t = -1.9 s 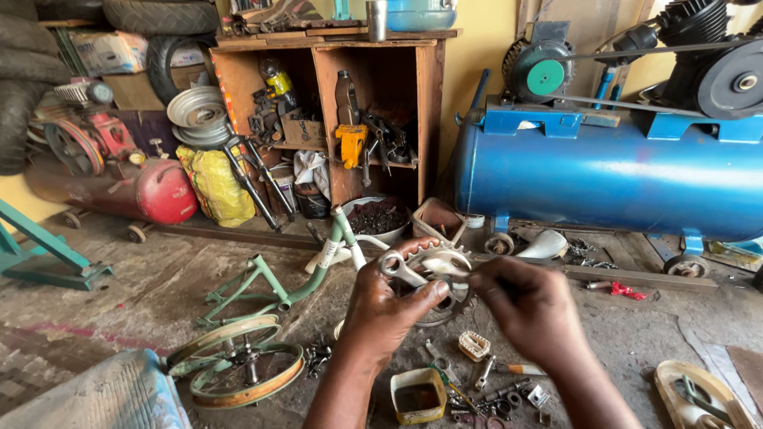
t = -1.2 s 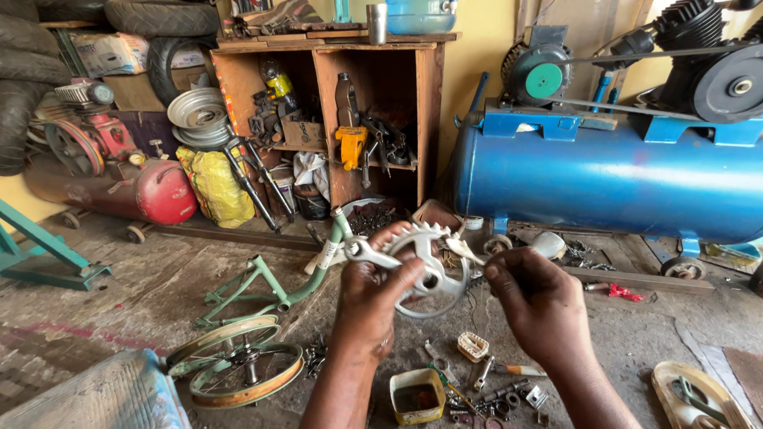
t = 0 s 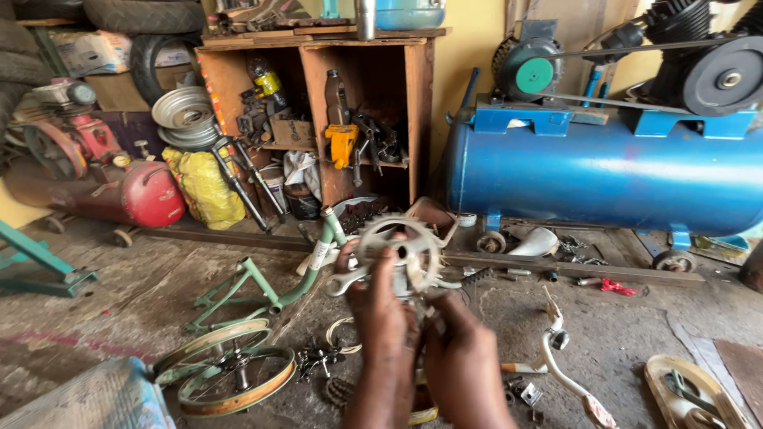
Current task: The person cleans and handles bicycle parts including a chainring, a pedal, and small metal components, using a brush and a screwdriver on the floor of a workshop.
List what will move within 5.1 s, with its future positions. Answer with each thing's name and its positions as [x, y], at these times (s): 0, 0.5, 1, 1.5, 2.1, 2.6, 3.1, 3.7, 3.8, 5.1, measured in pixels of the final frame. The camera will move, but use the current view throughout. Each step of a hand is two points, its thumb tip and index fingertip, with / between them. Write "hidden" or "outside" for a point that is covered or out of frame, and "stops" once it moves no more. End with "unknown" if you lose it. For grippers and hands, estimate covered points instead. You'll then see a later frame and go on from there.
silver chainring with crank arm: [401, 253] [405, 253] [397, 251] [422, 262] [400, 254] [409, 285] [366, 308] [375, 320] [383, 319] [418, 307]
white toothbrush: [421, 286] [435, 287] [427, 294] [402, 302] [481, 254] [454, 264] [420, 311] [417, 399] [418, 401] [416, 273]
left hand: [388, 254]/[361, 243] [345, 239]/[361, 220] [317, 245]/[362, 218] [344, 243]/[386, 219] [314, 247]/[337, 220] [353, 288]/[393, 283] [329, 285]/[364, 286] [349, 299]/[368, 301] [354, 301]/[371, 302] [381, 282]/[395, 291]
right hand: [432, 315]/[423, 291] [448, 314]/[439, 290] [454, 317]/[440, 301] [438, 326]/[425, 311] [493, 280]/[483, 264] [456, 290]/[453, 282] [433, 327]/[427, 314] [428, 398]/[428, 397] [428, 404]/[416, 397] [433, 293]/[426, 282]

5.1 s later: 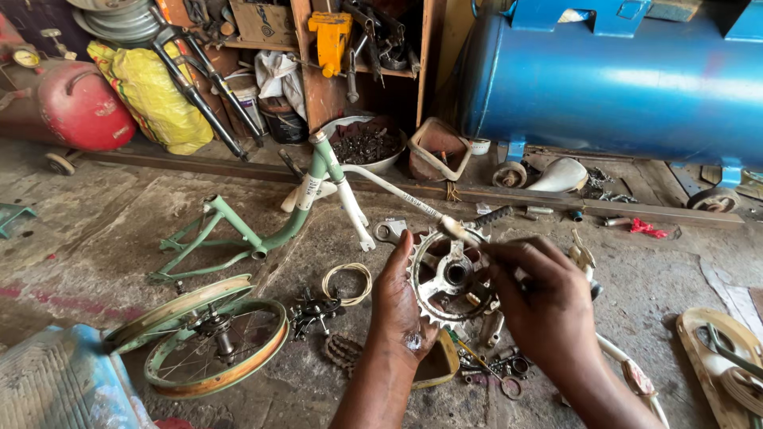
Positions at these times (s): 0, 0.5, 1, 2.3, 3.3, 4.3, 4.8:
silver chainring with crank arm: [454, 275] [449, 275] [453, 270] [435, 258] [442, 262] [433, 268] [419, 255]
white toothbrush: [467, 237] [466, 256] [433, 274] [447, 296] [421, 264] [490, 212] [407, 286]
left hand: [405, 244]/[417, 249] [400, 237]/[438, 243] [397, 232]/[441, 244] [363, 243]/[419, 241] [352, 241]/[409, 254] [383, 236]/[425, 241] [371, 225]/[407, 219]
right hand: [494, 270]/[484, 252] [475, 286]/[470, 277] [462, 308]/[451, 294] [456, 309]/[446, 298] [454, 297]/[438, 285] [508, 245]/[506, 227] [427, 313]/[412, 298]

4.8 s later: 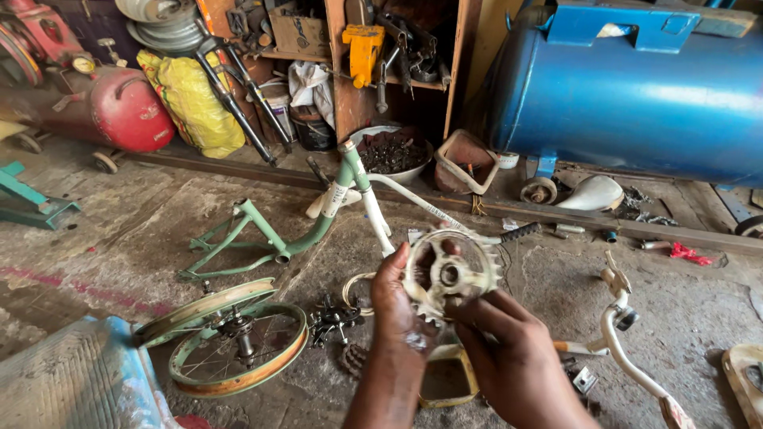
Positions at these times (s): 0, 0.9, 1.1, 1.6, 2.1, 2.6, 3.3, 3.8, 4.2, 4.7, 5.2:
silver chainring with crank arm: [449, 274] [445, 270] [425, 271] [426, 259] [430, 258] [430, 259] [421, 259] [438, 259] [435, 263] [443, 262] [436, 259]
white toothbrush: [436, 306] [416, 287] [434, 318] [424, 302] [442, 297] [439, 284] [429, 309] [422, 282] [400, 294] [426, 266] [504, 259]
left hand: [402, 240]/[438, 236] [391, 241]/[427, 238] [374, 241]/[409, 226] [366, 239]/[404, 220] [372, 231]/[403, 229] [373, 242]/[416, 235] [362, 233]/[393, 210] [378, 245]/[411, 223] [366, 239]/[408, 211] [365, 237]/[417, 213] [378, 239]/[409, 205]
right hand: [456, 335]/[442, 319] [442, 324]/[437, 307] [434, 344]/[424, 317] [446, 331]/[436, 313] [477, 322]/[463, 293] [467, 325]/[445, 297] [445, 344]/[419, 308] [455, 315]/[427, 279] [432, 317]/[399, 294] [452, 297]/[428, 257] [501, 286]/[508, 267]

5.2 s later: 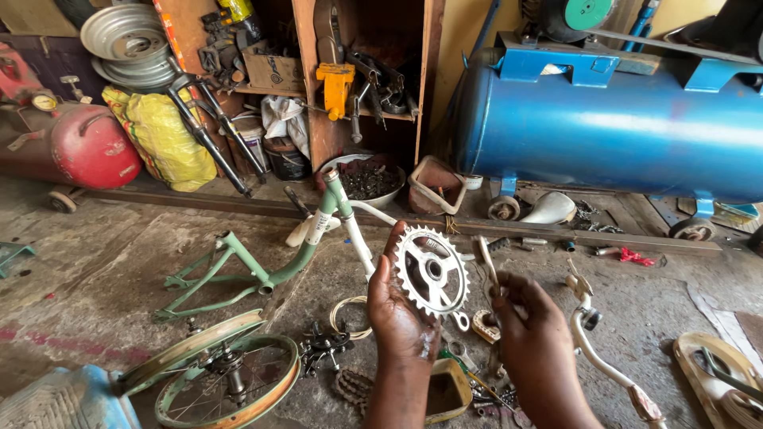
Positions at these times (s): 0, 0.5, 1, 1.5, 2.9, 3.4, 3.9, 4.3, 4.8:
silver chainring with crank arm: [433, 271] [451, 274] [423, 256] [430, 276] [430, 273] [431, 269] [428, 269] [424, 265] [434, 271]
white toothbrush: [490, 267] [472, 243] [464, 245] [438, 273] [455, 281] [438, 268] [438, 262] [440, 282] [415, 293]
left hand: [380, 256]/[403, 224] [392, 244]/[413, 252] [374, 251]/[400, 238] [382, 253]/[423, 248] [378, 257]/[414, 243] [377, 248]/[389, 249] [377, 251]/[410, 244] [370, 248]/[403, 244] [378, 252]/[425, 231]
right hand: [491, 291]/[494, 274] [492, 263]/[491, 246] [490, 269]/[475, 238] [455, 301]/[435, 280] [468, 316]/[445, 283] [469, 298]/[449, 266] [468, 300]/[451, 268] [470, 317]/[451, 280] [444, 330]/[417, 298]

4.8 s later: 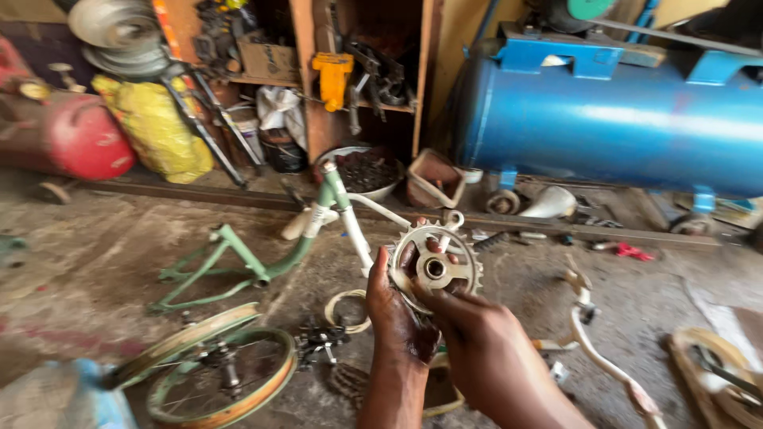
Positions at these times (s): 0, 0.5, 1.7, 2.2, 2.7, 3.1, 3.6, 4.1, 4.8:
silver chainring with crank arm: [434, 268] [425, 265] [419, 271] [386, 294] [396, 299] [404, 284] [426, 287] [422, 278] [403, 275]
white toothbrush: [414, 291] [423, 306] [419, 316] [455, 378] [430, 388] [489, 348] [420, 309] [403, 288] [405, 317]
left hand: [376, 248]/[424, 227] [371, 249]/[411, 225] [357, 250]/[391, 225] [355, 273]/[362, 256] [367, 265]/[382, 265] [361, 256]/[392, 247] [372, 249]/[413, 243] [363, 249]/[399, 251] [352, 259]/[383, 244]
right hand: [443, 328]/[416, 295] [431, 324]/[405, 295] [445, 343]/[422, 319] [460, 389]/[457, 374] [450, 390]/[444, 384] [498, 372]/[496, 357] [440, 339]/[429, 319] [435, 321]/[415, 294] [424, 340]/[406, 319]

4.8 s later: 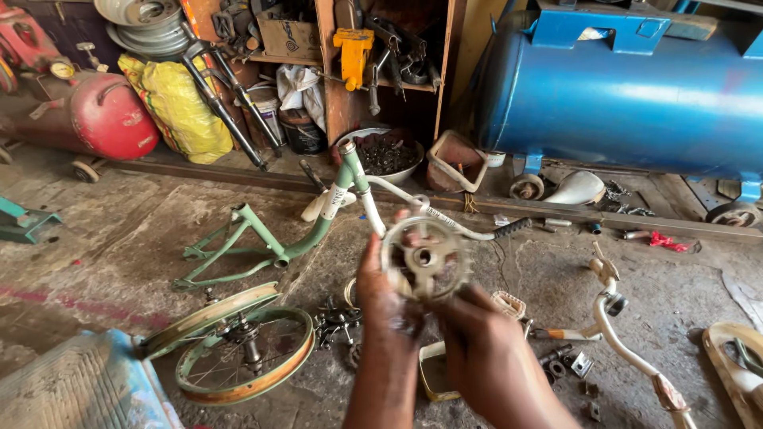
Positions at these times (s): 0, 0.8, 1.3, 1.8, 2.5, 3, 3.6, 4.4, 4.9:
white toothbrush: [424, 299] [438, 310] [448, 300] [474, 250] [433, 287] [423, 271] [444, 299] [460, 280] [460, 286]
left hand: [372, 240]/[403, 225] [357, 237]/[399, 219] [351, 243]/[392, 224] [345, 227]/[424, 213] [378, 244]/[419, 223] [372, 238]/[423, 217] [364, 240]/[413, 217] [361, 252]/[405, 221] [368, 252]/[405, 228]
right hand: [444, 323]/[426, 301] [468, 340]/[440, 308] [472, 331]/[454, 305] [489, 284]/[484, 267] [457, 311]/[436, 299] [451, 310]/[435, 277] [477, 332]/[473, 339] [483, 313]/[468, 288] [477, 313]/[461, 287]

